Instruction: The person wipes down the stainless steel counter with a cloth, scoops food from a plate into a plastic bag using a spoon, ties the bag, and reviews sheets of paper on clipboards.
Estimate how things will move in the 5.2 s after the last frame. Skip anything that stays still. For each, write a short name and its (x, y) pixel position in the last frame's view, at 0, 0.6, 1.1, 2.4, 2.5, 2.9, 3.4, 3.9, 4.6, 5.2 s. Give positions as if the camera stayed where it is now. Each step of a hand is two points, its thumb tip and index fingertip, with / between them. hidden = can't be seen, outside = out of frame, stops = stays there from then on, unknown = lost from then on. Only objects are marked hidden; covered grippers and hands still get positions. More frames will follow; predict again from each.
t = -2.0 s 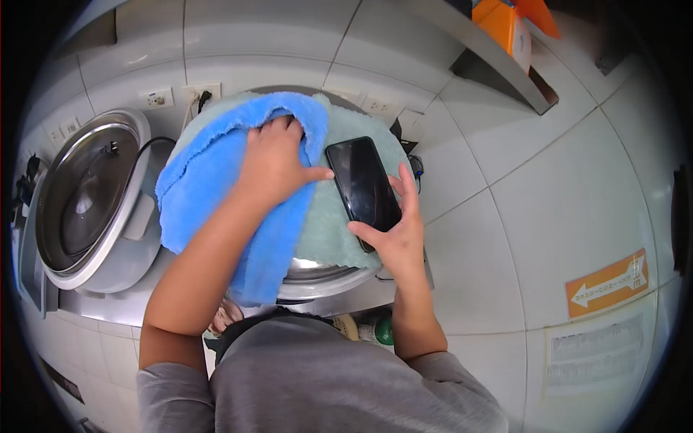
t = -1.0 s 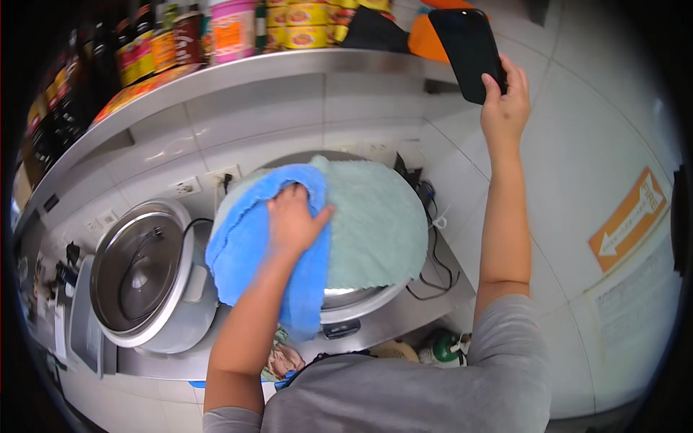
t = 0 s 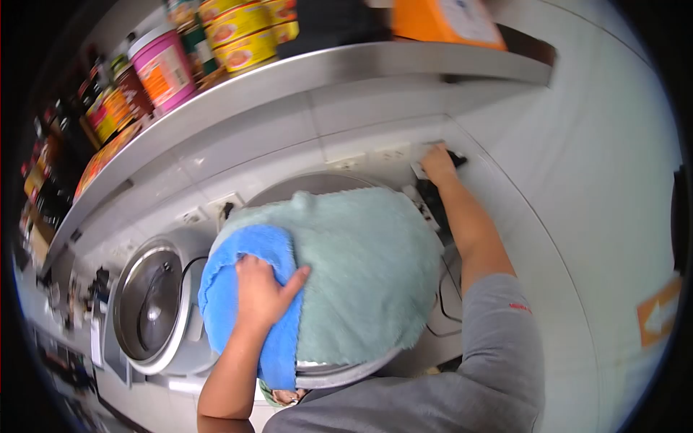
blue towel: (249, 292) (261, 298) (229, 382) (146, 430) (154, 413) (145, 348) (165, 338) stops
green and pink wiping cloths: hidden hidden hidden (262, 394) (262, 394) (262, 394) (268, 354) (190, 383) (154, 309) (145, 325)
gray plastic tub: (115, 344) (115, 344) (115, 344) (115, 344) (115, 344) (115, 344) (115, 344) (115, 344) (71, 388) (67, 367)
left hand: (306, 272)/(275, 273) (291, 270)/(270, 259) outside outside outside/(112, 430) (83, 363)/(83, 346) (124, 383)/(125, 378) (120, 384)/(127, 382) unknown
right hand: (430, 163)/(433, 163) (421, 152)/(418, 147) (189, 291)/(177, 276) outside/(153, 429) (153, 412)/(141, 401) (128, 366)/(115, 359) (247, 339)/(251, 325) (184, 394)/(181, 380) (142, 308)/(146, 297) (137, 332)/(136, 321)

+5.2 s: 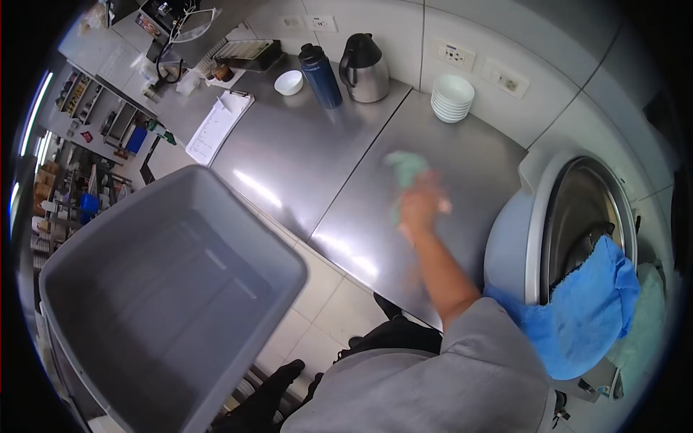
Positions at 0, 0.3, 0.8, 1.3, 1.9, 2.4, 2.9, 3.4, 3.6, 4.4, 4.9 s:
green and pink wiping cloths: (417, 186) (474, 156) (479, 192) (484, 177) (511, 154) (427, 298) (275, 264) (268, 167) stops
gray plastic tub: (171, 298) (239, 248) (262, 244) (296, 208) (316, 198) (305, 191) (366, 161) stops
small white bowl: (289, 82) (289, 82) (289, 82) (289, 82) (289, 82) (289, 82) (289, 82) (289, 82) (288, 82) (438, 53) (442, 76)
left hand: (147, 425)/(132, 410) (155, 395)/(143, 385) (163, 308)/(169, 287) (207, 255)/(195, 236) (214, 243)/(205, 224) (219, 217)/(213, 194) (212, 232)/(213, 204) (193, 219)/(195, 211) (187, 225)/(189, 221) (194, 161)/(198, 157) (195, 158)/(199, 155)
right hand: (409, 194)/(419, 177) (467, 133)/(478, 123) (475, 176)/(497, 174) (497, 155)/(512, 157) (498, 136)/(504, 140) (403, 292)/(415, 295) (222, 271)/(218, 251) (238, 122)/(241, 103) (271, 92)/(275, 87) (396, 55)/(401, 55) (409, 59)/(423, 50)

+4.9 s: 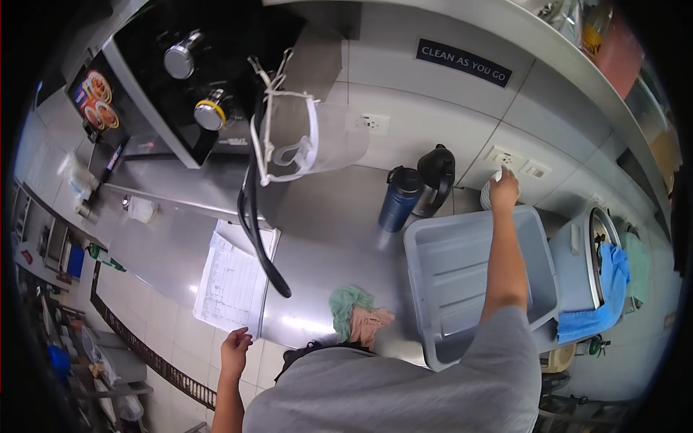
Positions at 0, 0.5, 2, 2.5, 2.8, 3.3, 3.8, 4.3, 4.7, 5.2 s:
blue water bottle: (400, 199) (398, 201) hidden (284, 178) (284, 178) (284, 178) (284, 178) (284, 178) (284, 178) hidden
steel and black thermos jug: (434, 180) (434, 180) (337, 203) (318, 185) stops
clipboard with papers: (235, 277) (235, 277) (232, 283) (248, 286) (253, 284) (253, 286) (241, 273) stops
white paper slip: (235, 239) (235, 239) (235, 239) (235, 239) (235, 239) (242, 235) (225, 277) (202, 295) (121, 282) (107, 271)
left hand: (247, 338)/(246, 330) (239, 346)/(238, 337) (209, 320)/(219, 317) (212, 337)/(205, 331) (205, 321)/(195, 306) (219, 246)/(223, 244) (215, 296)/(213, 296) (161, 290)/(153, 275) (119, 295)/(120, 290) (89, 287)/(91, 284)
right hand: (494, 178)/(503, 168) (396, 194)/(406, 167) (343, 176)/(356, 170) (275, 290)/(290, 269) (271, 313)/(288, 304) (272, 318)/(288, 313) (245, 306)/(262, 280) (190, 281)/(194, 283) (112, 277)/(116, 271) (103, 264)/(104, 272)

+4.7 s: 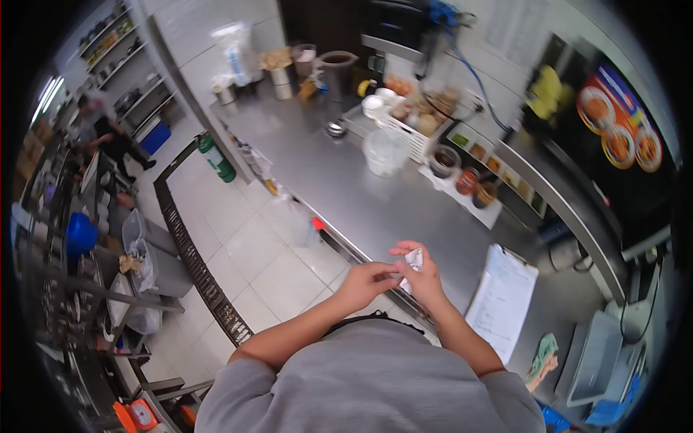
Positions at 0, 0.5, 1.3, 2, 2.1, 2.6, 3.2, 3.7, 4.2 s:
white paper slip: (413, 266) (318, 213) hidden hidden hidden hidden hidden (230, 76) (245, 76)
small steel canister: (225, 92) (225, 92) (225, 92) (215, 94) (215, 92) (217, 86) (212, 75) (212, 75) (218, 90)
metal receipt spike: hidden hidden hidden (211, 95) (211, 95) (207, 89) (201, 81) (229, 84) (250, 100)
left hand: (392, 281)/(396, 273) (252, 212)/(255, 208) (216, 102)/(217, 98) (212, 91)/(213, 82) (213, 87)/(214, 83) (218, 100)/(219, 100) (196, 73)/(200, 72) (215, 72)/(220, 65) (214, 91)/(221, 82)
right hand: (403, 254)/(404, 245) (309, 196)/(309, 209) (246, 106)/(247, 110) (223, 83)/(228, 83) (221, 75)/(225, 74) (219, 92)/(223, 92) (219, 82)/(226, 84) (229, 66)/(231, 66) (238, 74)/(245, 67)

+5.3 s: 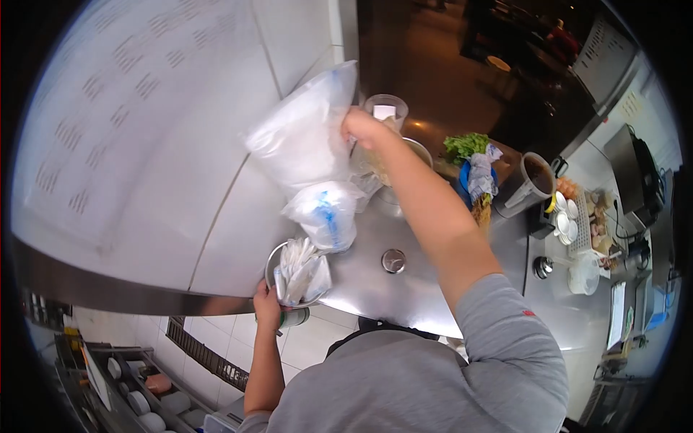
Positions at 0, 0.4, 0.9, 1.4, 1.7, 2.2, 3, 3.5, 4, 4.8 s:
white paper slip: hidden hidden hidden hidden hidden (401, 263) (420, 284) (421, 395) outside hidden
metal receipt spike: (393, 261) (393, 261) (393, 261) (393, 261) (393, 261) (391, 262) (368, 283) stops
clear bag of tan food: (370, 165) (377, 159) (356, 162) stops
steel pot: (409, 168) (409, 168) (371, 169) (380, 165) (367, 162) (360, 168) stops
left hand: (275, 286)/(276, 277) (269, 283)/(274, 280) (270, 299)/(282, 297) (272, 303)/(281, 298) (277, 300)/(281, 295) (280, 304)/(286, 298) (359, 318)/(361, 310) (492, 331)/(491, 328) (496, 412)/(493, 410) (504, 422)/(503, 419)
right hand: (342, 135)/(333, 125) (393, 146)/(385, 125) (371, 201)/(370, 195) (410, 171)/(406, 170) (395, 174)/(392, 153) (391, 268)/(390, 254) (413, 285)/(413, 283) (531, 365)/(536, 356) outside outside

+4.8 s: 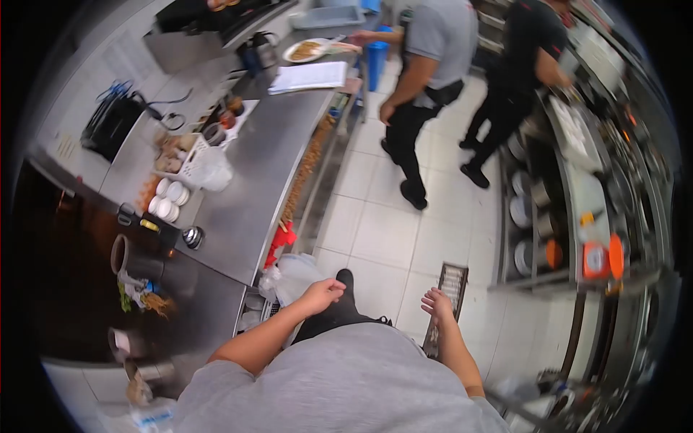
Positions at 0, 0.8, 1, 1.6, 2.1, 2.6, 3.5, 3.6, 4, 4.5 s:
clipboard with papers: (309, 77) (309, 77) (309, 77) (309, 80) (304, 130) (291, 139) (282, 133) stops
thin clear plastic bag: hidden hidden hidden hidden hidden hidden hidden outside (114, 426) hidden
left hand: (342, 292)/(344, 288) (251, 173)/(254, 173) (257, 151)/(260, 151) (265, 131)/(268, 132) (268, 193)/(271, 193) (266, 244)/(268, 243) unknown
right hand: (430, 292)/(431, 289) (348, 115)/(347, 119) (346, 83)/(347, 89) (333, 76)/(331, 79) (337, 132)/(334, 137) (333, 155)/(335, 158) (329, 265)/(329, 267) (331, 268)/(332, 271) (347, 280)/(352, 280) (326, 270)/(332, 270)

